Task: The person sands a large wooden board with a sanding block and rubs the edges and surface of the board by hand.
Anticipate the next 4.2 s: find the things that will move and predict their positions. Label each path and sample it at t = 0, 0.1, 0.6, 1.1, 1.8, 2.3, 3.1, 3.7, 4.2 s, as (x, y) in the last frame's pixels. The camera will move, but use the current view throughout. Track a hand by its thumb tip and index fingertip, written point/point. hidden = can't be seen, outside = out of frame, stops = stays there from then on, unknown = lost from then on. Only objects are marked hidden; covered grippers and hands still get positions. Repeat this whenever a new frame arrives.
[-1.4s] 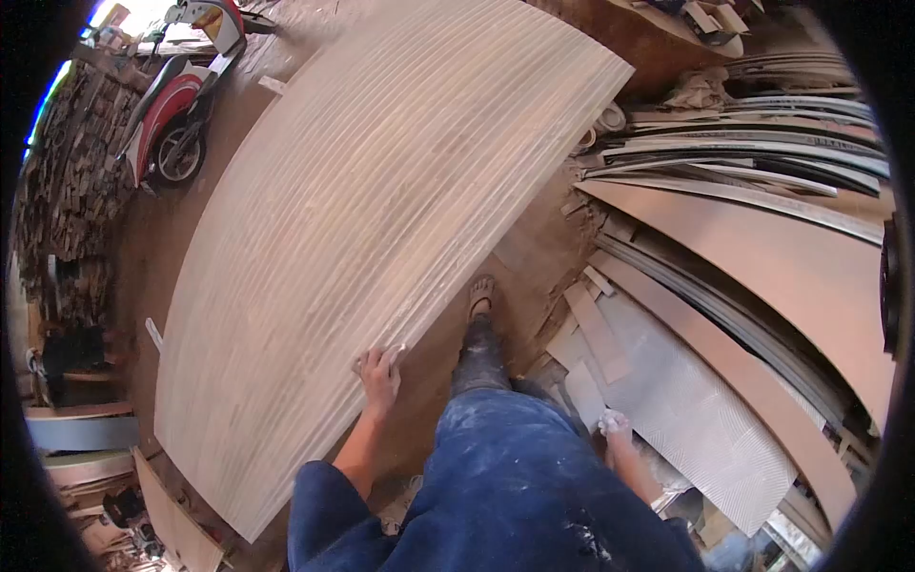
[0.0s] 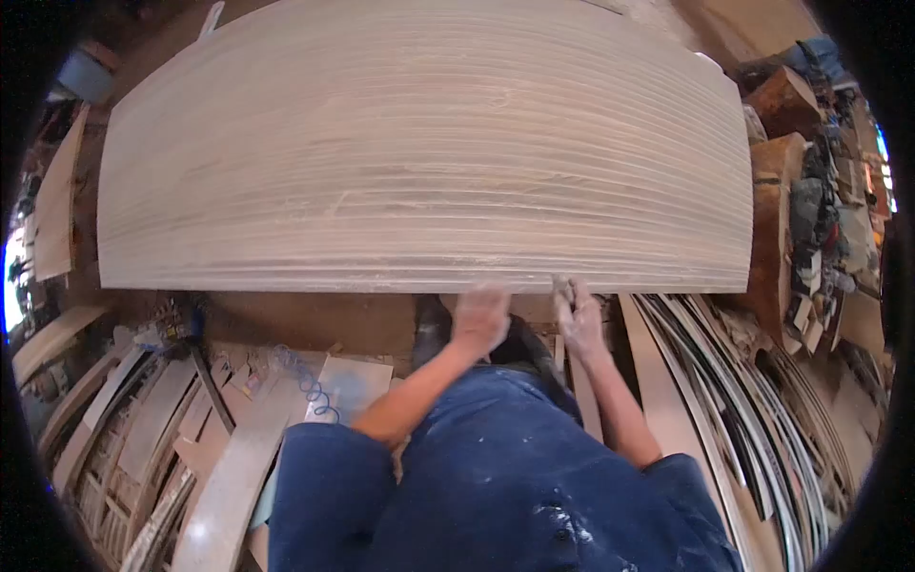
small sanding block: (563, 290) (559, 286) (521, 285) (538, 283) (527, 289) (478, 288) (505, 232) (549, 291) (521, 288)
left hand: (497, 313)/(504, 289) (527, 311)/(534, 287) (326, 306)/(313, 279) (328, 304)/(307, 278) (443, 273)/(353, 262) (441, 271)/(352, 263) (571, 312)/(551, 290) (485, 320)/(471, 290) (453, 319)/(424, 282)
right hand: (560, 295)/(563, 280) (566, 287)/(562, 275) (530, 291)/(516, 285) (542, 290)/(529, 280) (537, 295)/(527, 285) (494, 293)/(481, 285) (493, 223)/(485, 223) (550, 287)/(545, 281) (517, 286)/(510, 282)

